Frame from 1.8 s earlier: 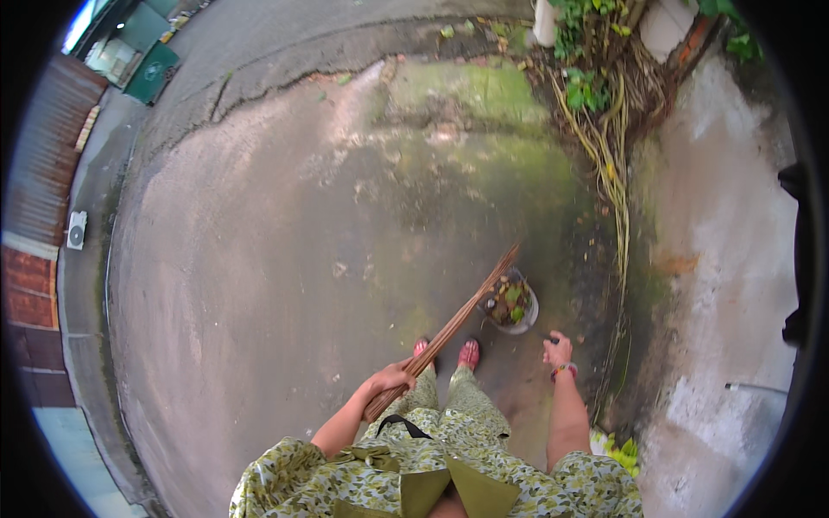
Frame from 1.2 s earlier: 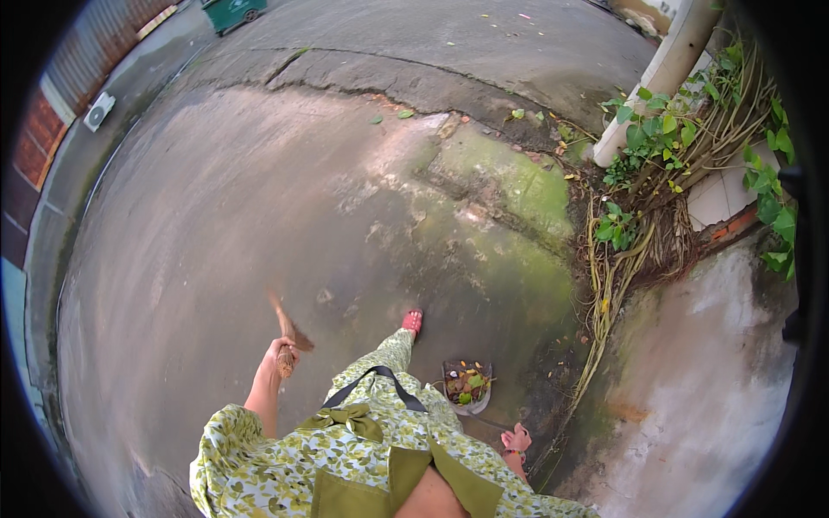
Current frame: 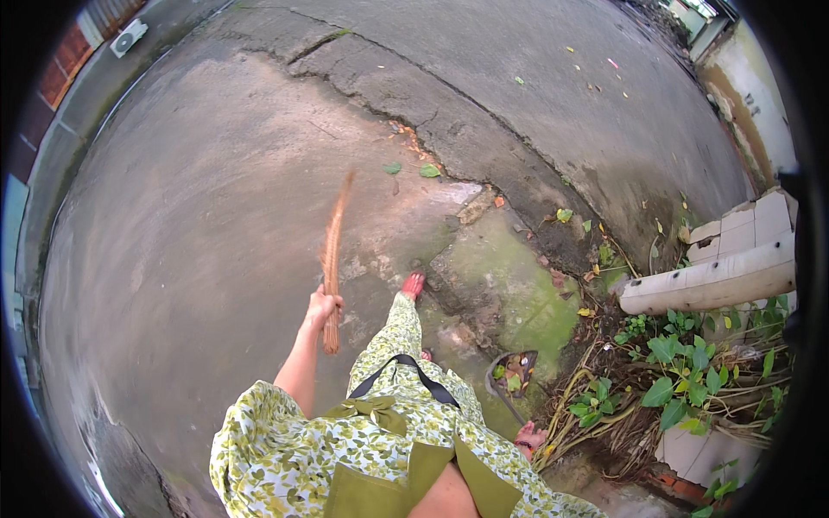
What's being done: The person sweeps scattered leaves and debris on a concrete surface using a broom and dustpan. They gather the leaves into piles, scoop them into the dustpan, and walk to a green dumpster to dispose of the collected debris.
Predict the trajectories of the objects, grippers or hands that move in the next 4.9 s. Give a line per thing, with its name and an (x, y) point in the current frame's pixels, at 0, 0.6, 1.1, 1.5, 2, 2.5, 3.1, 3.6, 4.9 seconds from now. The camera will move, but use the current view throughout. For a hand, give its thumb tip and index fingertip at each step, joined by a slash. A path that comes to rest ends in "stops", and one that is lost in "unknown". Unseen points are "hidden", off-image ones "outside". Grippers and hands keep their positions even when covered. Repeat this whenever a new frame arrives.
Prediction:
brown straw broom: (332, 256) (420, 185) (430, 170) (471, 198) (480, 210) (522, 216) (429, 143) (399, 130) (421, 173)
long-handled gray dustpan: (512, 374) (523, 293) (532, 275) (543, 284) (559, 282) (557, 286) (538, 276) (529, 248) (546, 266)
pile of leaves and debris: (514, 372) (526, 291) (534, 274) (546, 282) (561, 281) (560, 284) (541, 275) (531, 246) (549, 264)
left hand: (342, 300)/(336, 287) (421, 225)/(412, 213) (421, 196)/(416, 189) (444, 222)/(444, 216) (484, 250)/(480, 245) (509, 254)/(505, 237) (425, 171)/(416, 166) (386, 152)/(382, 143) (420, 208)/(413, 202)
right hand: (550, 431)/(539, 429) (580, 386)/(566, 386) (586, 353)/(573, 355) (592, 346)/(580, 351) (595, 350)/(583, 354) (592, 352)/(581, 356) (593, 332)/(581, 337) (598, 305)/(586, 311) (599, 329)/(588, 334)

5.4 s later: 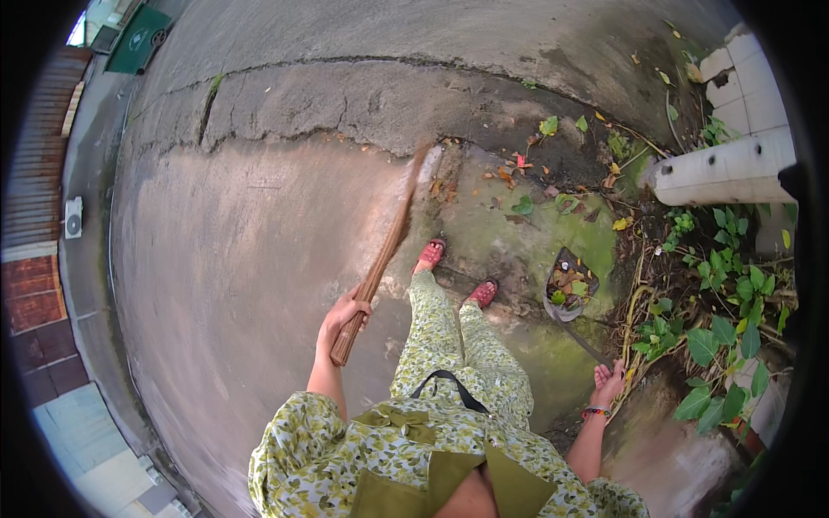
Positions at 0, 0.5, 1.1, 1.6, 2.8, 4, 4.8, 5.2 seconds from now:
brown straw broom: (392, 242) (482, 230) (500, 209) (539, 235) (578, 261) (629, 152) (618, 222) (600, 245)
long-handled gray dustpan: (569, 286) (564, 281) (572, 262) (590, 261) (611, 278) (618, 265) (617, 286) (612, 292)
pile of leaves and debris: (571, 282) (566, 277) (572, 258) (589, 259) (612, 275) (623, 258) (621, 284) (616, 290)
left hand: (371, 308)/(372, 283) (485, 298)/(469, 271) (494, 279)/(478, 250) (495, 300)/(499, 272) (520, 301)/(528, 272) (584, 158)/(601, 143) (580, 180)/(595, 181) (553, 221)/(572, 218)
right hand: (622, 360)/(614, 360) (616, 362)/(607, 362) (613, 319)/(609, 321) (617, 307)/(614, 310) (619, 307)/(614, 311) (607, 327)/(600, 328) (603, 317)/(595, 319) (599, 312)/(591, 315)

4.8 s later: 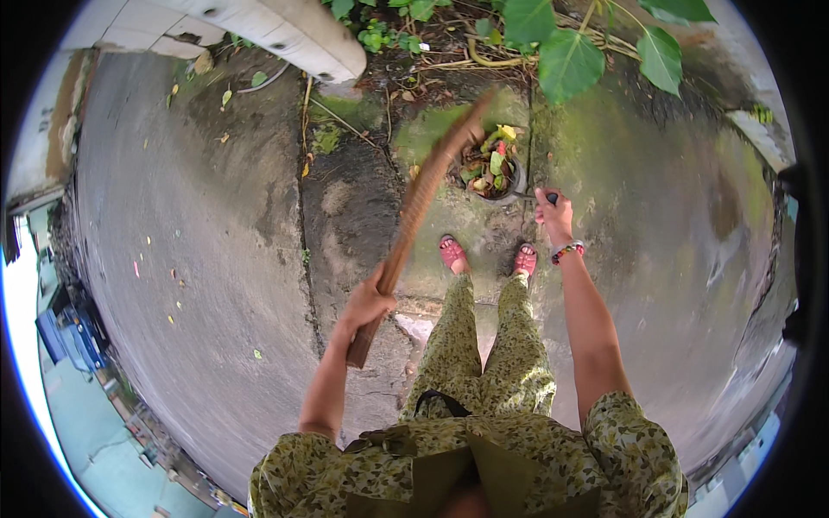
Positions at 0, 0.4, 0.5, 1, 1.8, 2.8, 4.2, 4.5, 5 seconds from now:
brown straw broom: (416, 207) (449, 194) (464, 218) (410, 329) (488, 474) (564, 468) outside outside outside
long-handled gray dustpan: (494, 170) (502, 173) (506, 178) (483, 199) (430, 180) (349, 495) outside outside outside
pile of leaves and debris: (490, 163) (499, 167) (501, 165) (478, 197) (427, 184) hidden outside outside outside
left hand: (391, 299)/(381, 258) (441, 279)/(430, 243) (449, 302)/(441, 263) (433, 427)/(413, 398) (495, 463)/(498, 460) (580, 469)/(579, 474) outside outside outside
right hand: (537, 190)/(540, 194) (531, 193)/(536, 197) (530, 194)/(537, 197) (514, 181)/(520, 178) (406, 146)/(414, 137) (359, 515)/(357, 506) outside outside outside

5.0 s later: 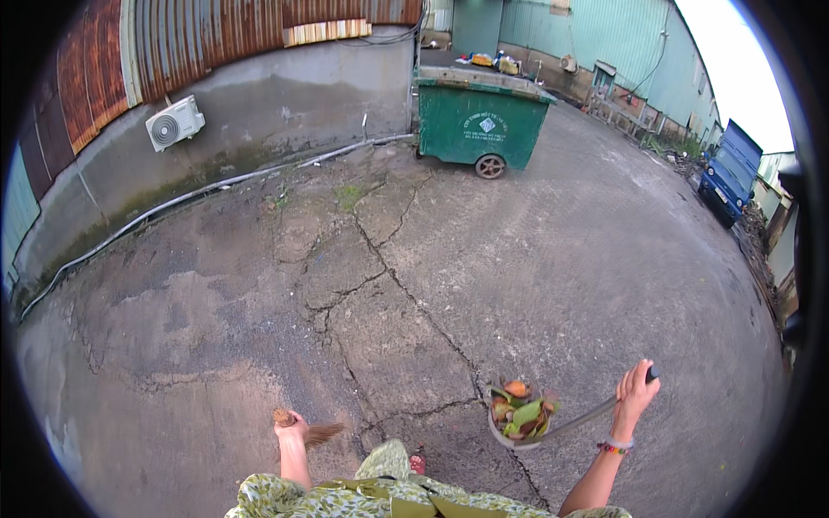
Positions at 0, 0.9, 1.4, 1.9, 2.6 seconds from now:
brown straw broom: (306, 430) (353, 234) (352, 205) (373, 166) (399, 154)
long-handled gray dustpan: (521, 417) (469, 103) (438, 65) (457, 33) (409, 40)
pile of leaves and debris: (521, 411) (469, 101) (438, 64) (461, 36) hidden
left hand: (274, 414)/(279, 412) (329, 224)/(344, 230) (346, 206)/(349, 204) (354, 161)/(361, 164) (389, 152)/(392, 152)
right hand: (645, 360)/(639, 378) (510, 73)/(512, 82) (486, 38)/(485, 47) (522, 69)/(514, 69) (449, 83)/(448, 81)

